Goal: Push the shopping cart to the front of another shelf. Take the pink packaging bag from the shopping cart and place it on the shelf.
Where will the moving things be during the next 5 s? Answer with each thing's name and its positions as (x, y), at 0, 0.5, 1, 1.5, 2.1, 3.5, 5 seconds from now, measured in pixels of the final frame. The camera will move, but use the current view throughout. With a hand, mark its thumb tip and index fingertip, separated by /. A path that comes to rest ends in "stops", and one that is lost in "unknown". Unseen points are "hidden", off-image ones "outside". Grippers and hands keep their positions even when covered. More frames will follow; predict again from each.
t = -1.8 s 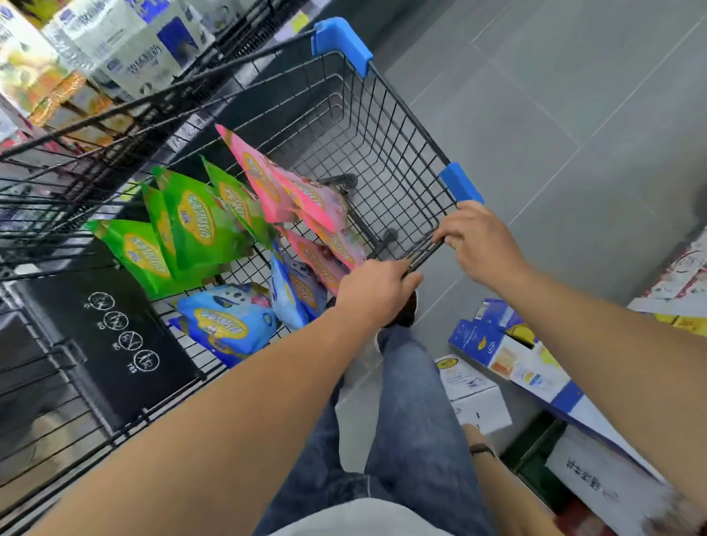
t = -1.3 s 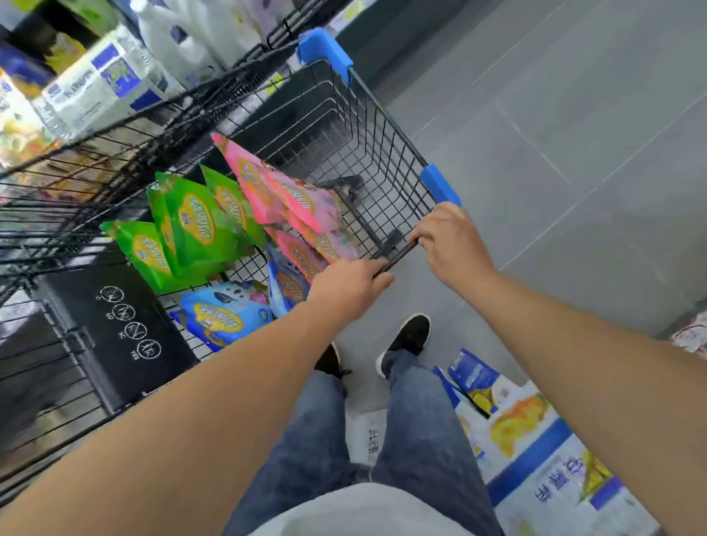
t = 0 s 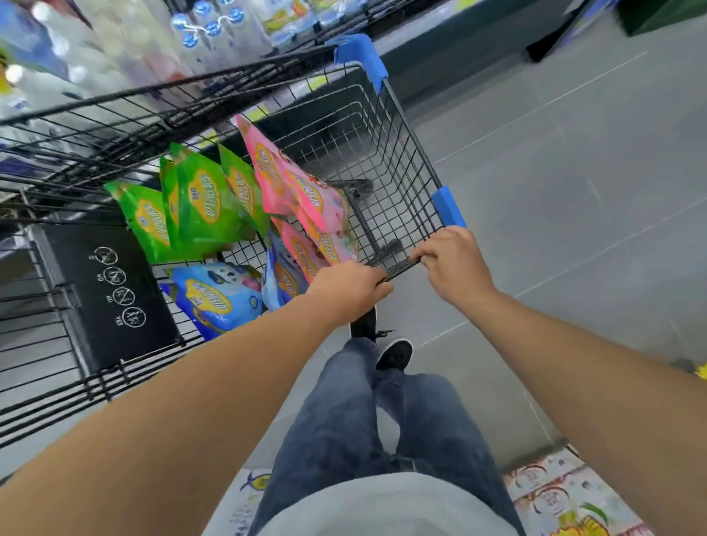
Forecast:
black wire shopping cart: (226, 238) (303, 188) (351, 158) (368, 142) (398, 140) outside outside
pink cheese stick bag: (316, 200) (316, 200) (316, 200) (316, 200) (316, 200) (488, 85) outside
left hand: (390, 279)/(372, 286) (479, 222)/(466, 232) (542, 179)/(523, 188) (574, 156)/(550, 170) (595, 140)/(575, 158) (521, 77)/(510, 91) outside
right hand: (426, 255)/(413, 260) (509, 199)/(496, 204) (576, 147)/(555, 157) (601, 124)/(584, 135) (634, 100)/(613, 115) (483, 55)/(479, 64) outside

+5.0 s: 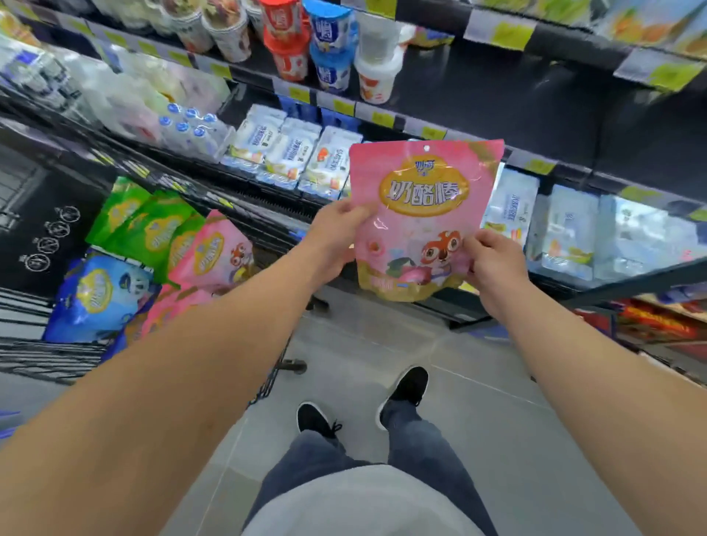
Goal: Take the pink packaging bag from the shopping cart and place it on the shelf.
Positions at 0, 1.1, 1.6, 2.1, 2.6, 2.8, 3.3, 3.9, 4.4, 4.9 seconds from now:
pink cheese stick bag: (422, 219) (534, 131) (556, 101) (547, 94) (583, 95) stops
pink cheese stick bag: (193, 304) (193, 304) (193, 304) (193, 304) (193, 304) (193, 304) (193, 304) (193, 304) (211, 313) (235, 299)
left hand: (379, 206)/(381, 210) (500, 112)/(505, 114) (514, 98)/(519, 100) (514, 123)/(526, 94) (562, 120)/(564, 96) (532, 121)/(523, 91) (412, 169)/(404, 153) (205, 274)/(201, 260) (184, 322)/(184, 315) (193, 299)/(195, 305)
right hand: (461, 245)/(455, 245) (580, 142)/(571, 141) (588, 120)/(581, 116) (557, 133)/(577, 110) (571, 128)/(603, 106) (555, 139)/(578, 113) (446, 186)/(449, 155) (255, 261)/(241, 240) (213, 305)/(202, 286) (234, 294)/(230, 292)

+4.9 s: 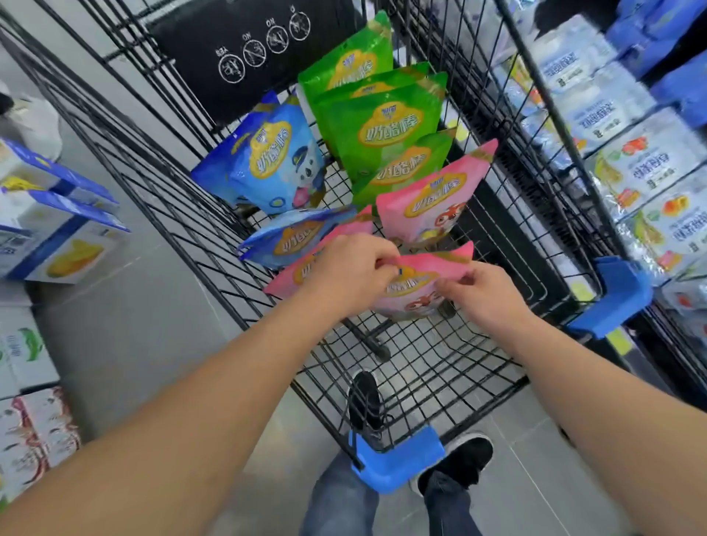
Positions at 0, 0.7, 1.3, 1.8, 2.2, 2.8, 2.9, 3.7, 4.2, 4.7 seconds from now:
pink cheese stick bag: (418, 283) (539, 218) outside outside outside outside outside outside outside outside
left hand: (394, 265)/(393, 276) (454, 226)/(478, 237) outside outside outside outside outside outside outside outside
right hand: (435, 285)/(428, 277) (612, 240)/(571, 220) outside outside outside outside outside outside outside outside

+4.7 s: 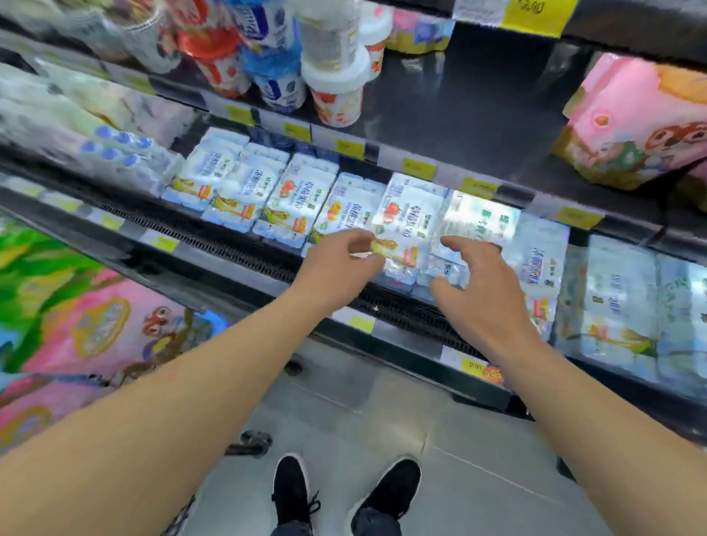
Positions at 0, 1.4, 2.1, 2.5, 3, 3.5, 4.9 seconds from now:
pink cheese stick bag: (39, 414) (61, 429) (72, 360) (151, 271) (390, 230) (576, 192) (676, 135)
left hand: (384, 254)/(377, 234) outside/(1, 453) outside (85, 321)/(80, 335) (325, 265)/(332, 271) (503, 211)/(507, 225) (566, 204)/(592, 172)
right hand: (438, 276)/(440, 236) (49, 415)/(43, 377) (84, 369)/(91, 359) (178, 298)/(173, 281) (430, 274)/(429, 268) (630, 236)/(618, 239) (622, 204)/(655, 176)

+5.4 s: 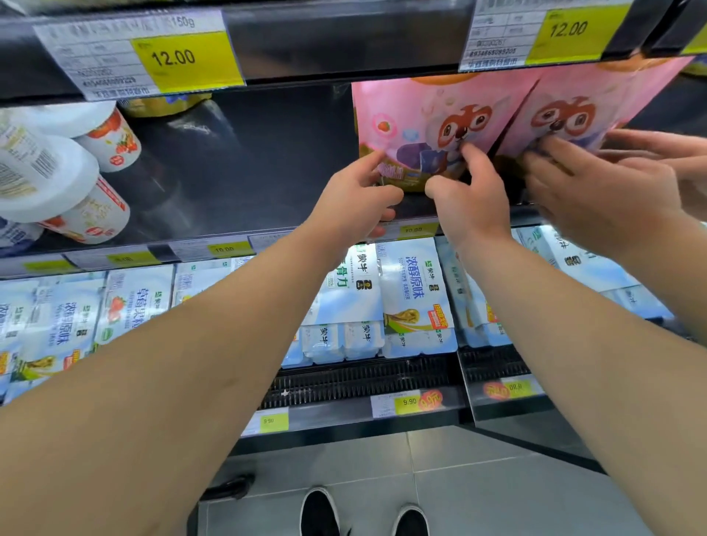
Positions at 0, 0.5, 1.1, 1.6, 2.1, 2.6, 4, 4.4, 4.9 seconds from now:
pink cheese stick bag: outside outside outside outside outside outside (377, 238) (407, 182) (420, 157)
left hand: (397, 193)/(398, 151) (320, 295)/(307, 260) outside outside outside outside (283, 274)/(292, 295) (329, 185)/(328, 210) (343, 132)/(345, 157)
right hand: (428, 184)/(450, 143) (377, 287)/(382, 245) outside outside outside outside (457, 251)/(441, 258) (474, 200)/(462, 207) (499, 141)/(483, 151)

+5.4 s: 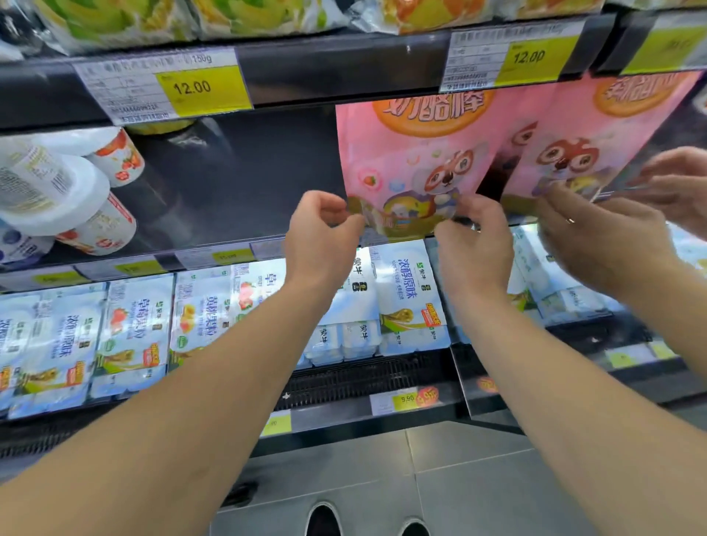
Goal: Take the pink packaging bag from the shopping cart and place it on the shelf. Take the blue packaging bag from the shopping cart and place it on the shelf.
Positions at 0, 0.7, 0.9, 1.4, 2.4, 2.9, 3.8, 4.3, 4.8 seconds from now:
blue cheese stick bag: outside outside outside outside outside outside outside outside (213, 365)
left hand: (362, 216)/(351, 202) (391, 217)/(393, 195) (375, 229)/(363, 209) (215, 419)/(204, 384) outside outside unknown
right hand: (438, 231)/(452, 204) (435, 211)/(430, 191) (429, 238)/(436, 209) (284, 406)/(277, 358) outside outside outside unknown

